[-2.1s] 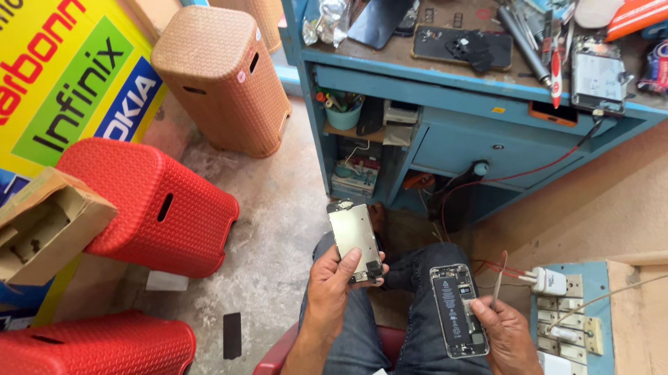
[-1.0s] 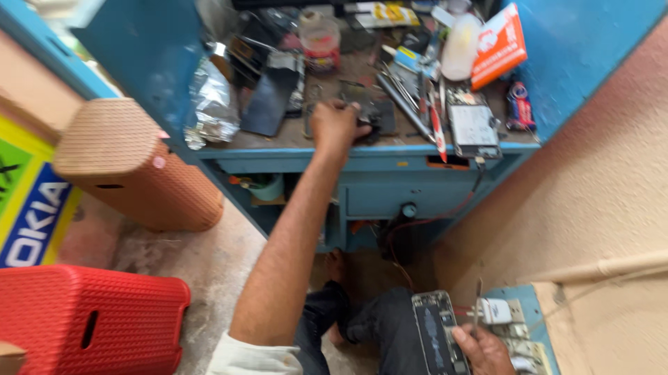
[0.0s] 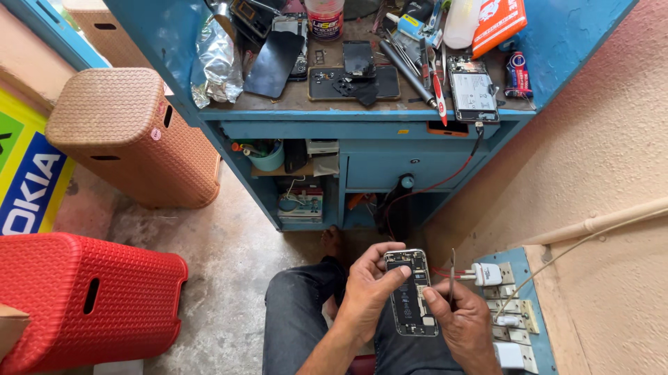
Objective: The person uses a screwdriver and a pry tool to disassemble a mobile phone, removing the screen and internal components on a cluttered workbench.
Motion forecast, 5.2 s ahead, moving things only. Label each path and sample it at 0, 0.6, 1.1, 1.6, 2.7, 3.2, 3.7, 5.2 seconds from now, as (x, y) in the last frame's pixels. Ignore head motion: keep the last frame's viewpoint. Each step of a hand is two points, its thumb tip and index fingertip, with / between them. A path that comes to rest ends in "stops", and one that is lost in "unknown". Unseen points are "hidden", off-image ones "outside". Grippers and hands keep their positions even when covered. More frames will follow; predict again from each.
opened phone body with battery: (411, 293) (397, 294) (399, 301) (388, 299) (331, 296) (332, 296) (332, 291) (331, 308)
thin metal pry tool: (452, 279) (433, 282) (445, 254) (428, 247) (402, 86) stops
silver pen-shaped screwdriver: (408, 74) (408, 74) (408, 74) (408, 74) (408, 74) (413, 73) (414, 103) (389, 293)
left hand: (407, 270)/(405, 247) (394, 267)/(389, 257) (374, 293)/(372, 276) (372, 288)/(373, 280) (313, 303)/(314, 298) (320, 305)/(317, 289) (325, 291)/(324, 273) (324, 296)/(323, 278)
right hand: (428, 293)/(426, 298) (416, 298)/(411, 296) (429, 278)/(421, 278) (419, 274)/(408, 273) (423, 88)/(429, 85) (424, 80)/(429, 82) (430, 107)/(421, 117) (374, 289)/(372, 275)

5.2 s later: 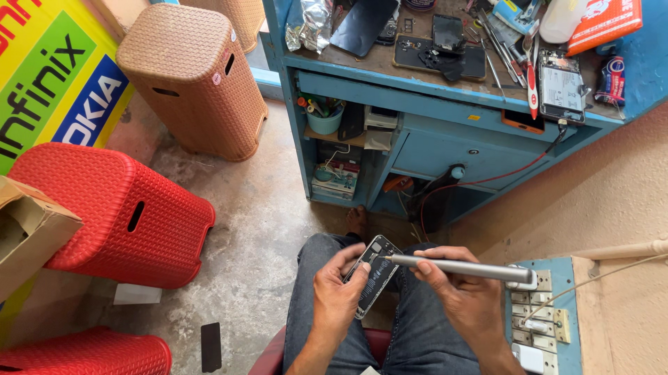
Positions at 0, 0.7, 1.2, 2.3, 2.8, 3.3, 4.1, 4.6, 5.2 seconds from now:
silver pen-shaped screwdriver: (461, 268) (464, 252) (468, 258) hidden (449, 273) (445, 273) (446, 272) (462, 261) (477, 253)
left hand: (367, 264)/(368, 246) (382, 266)/(387, 262) (374, 266)/(359, 243) (372, 265)/(352, 236) (371, 269)/(351, 235) (372, 275)/(351, 237) (372, 274)/(352, 236) (372, 270)/(372, 253) (371, 265)/(377, 262)
right hand: (426, 266)/(425, 252) (446, 249)/(439, 244) (438, 254)/(436, 246) unknown

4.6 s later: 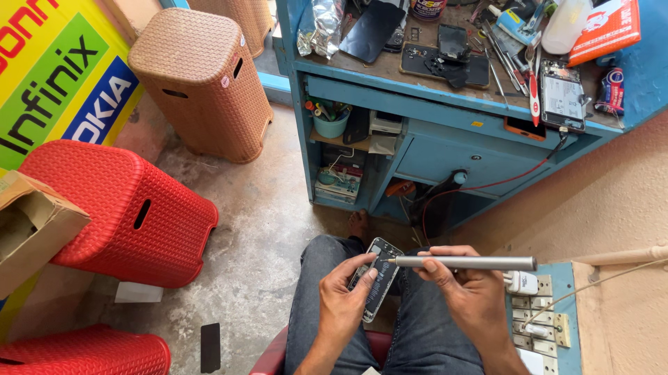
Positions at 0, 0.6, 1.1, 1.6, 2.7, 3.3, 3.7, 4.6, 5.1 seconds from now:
opened phone body with battery: (377, 279) (382, 284) (395, 282) (393, 277) (389, 276) (391, 277) (392, 279) (371, 278) (371, 265)
silver pen-shaped screwdriver: (464, 262) (478, 255) (404, 268) (383, 279) (386, 273) (384, 274) (395, 267) (447, 38) (499, 51)
left hand: (376, 271)/(375, 254) (374, 266)/(380, 263) (389, 265)/(397, 257) (384, 262)/(394, 264) (384, 262)/(393, 257) (387, 274)/(395, 259) (390, 278)/(399, 264) (364, 277)/(351, 246) (366, 266)/(358, 242)
right hand: (431, 263)/(430, 250) (453, 252)/(440, 257) (402, 275)/(399, 260) (390, 281)/(394, 261) (390, 276)/(391, 260) (393, 277)/(393, 259) (397, 263)/(405, 254) (453, 62)/(461, 54) (523, 14)/(497, 27)

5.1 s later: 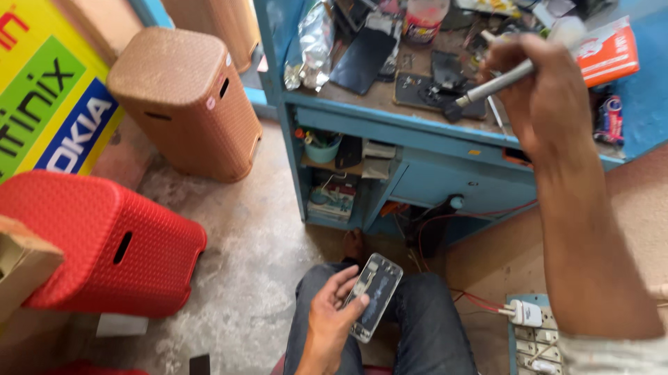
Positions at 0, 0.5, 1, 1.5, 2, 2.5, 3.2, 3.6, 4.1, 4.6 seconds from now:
silver pen-shaped screwdriver: (503, 80) (465, 308) (446, 318) (444, 318) (447, 317) (473, 308) (464, 311) (455, 315) (448, 317) (436, 323)
left hand: (365, 299)/(355, 271) (364, 298)/(362, 274) (362, 300)/(360, 276) (364, 301)/(362, 277) (361, 301)/(361, 278) (349, 300)/(361, 279) (367, 306)/(361, 278) (367, 307)/(362, 278) (368, 309)/(364, 281) (363, 308)/(355, 280)
right hand: (529, 43)/(502, 56) (423, 305)/(418, 290) (411, 315)/(412, 296) (411, 315)/(411, 297) (413, 314)/(414, 297) (439, 302)/(439, 286) (430, 308)/(430, 292) (421, 312)/(421, 295) (414, 315)/(415, 298) (403, 319)/(404, 300)

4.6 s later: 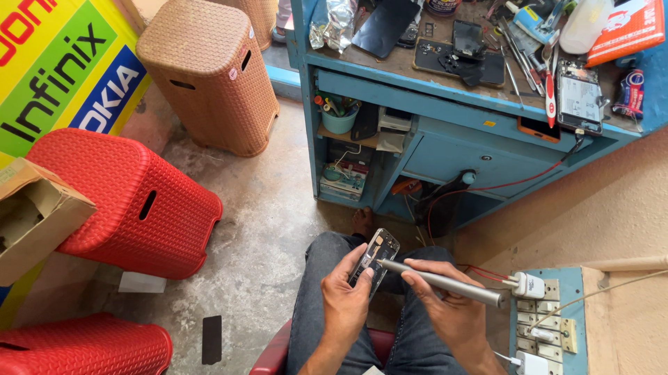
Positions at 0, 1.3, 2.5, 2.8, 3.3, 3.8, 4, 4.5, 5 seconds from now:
opened phone body with battery: (374, 266) (373, 266) (388, 282) (404, 284) (403, 282) (406, 269) (407, 270) (410, 269) (403, 264)
silver pen-shaped screwdriver: (440, 281) (440, 278) (418, 253) (408, 273) (425, 261) (428, 233) (430, 234) (501, 236) (485, 255)
left hand: (370, 270)/(364, 245) (370, 269)/(363, 245) (382, 266)/(389, 267) (394, 271)/(403, 267) (398, 271)/(404, 264) (396, 257)/(402, 247) (397, 258)/(403, 247) (397, 260)/(405, 250) (390, 257)/(397, 246)
right hand: (409, 277)/(411, 260) (407, 275)/(409, 259) (412, 269)/(412, 261) (410, 279)/(404, 259) (409, 269)/(415, 254) (418, 242)/(419, 237) (418, 244)/(419, 239) (479, 220)/(461, 231) (473, 245)/(451, 248)

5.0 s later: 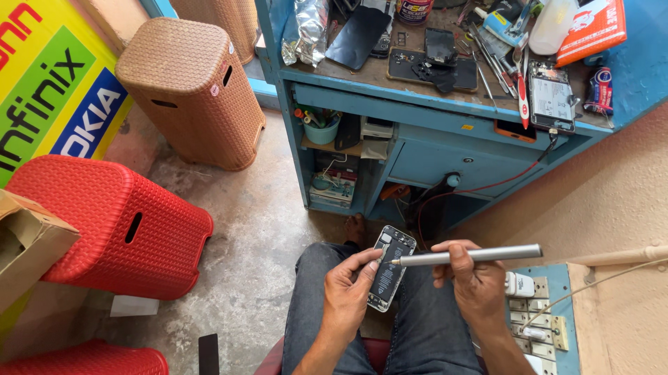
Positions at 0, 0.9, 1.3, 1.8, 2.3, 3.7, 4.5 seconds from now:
opened phone body with battery: (389, 269) (393, 272) (394, 277) (393, 287) (395, 283) (366, 272) (381, 261)
silver pen-shaped screwdriver: (469, 255) (468, 252) (422, 256) (390, 289) (426, 262) (488, 43) (489, 64)
left hand: (376, 262)/(383, 250) (381, 263)/(387, 256) (383, 265)/(393, 261) (388, 272)/(396, 268) (388, 275)/(393, 264) (358, 271)/(347, 246) (371, 266)/(366, 237)
right hand: (456, 246)/(435, 250) (456, 241)/(434, 247) (411, 263)/(412, 254) (398, 288)/(393, 270) (410, 260)/(417, 251) (495, 67)/(494, 60) (406, 242)/(403, 231)

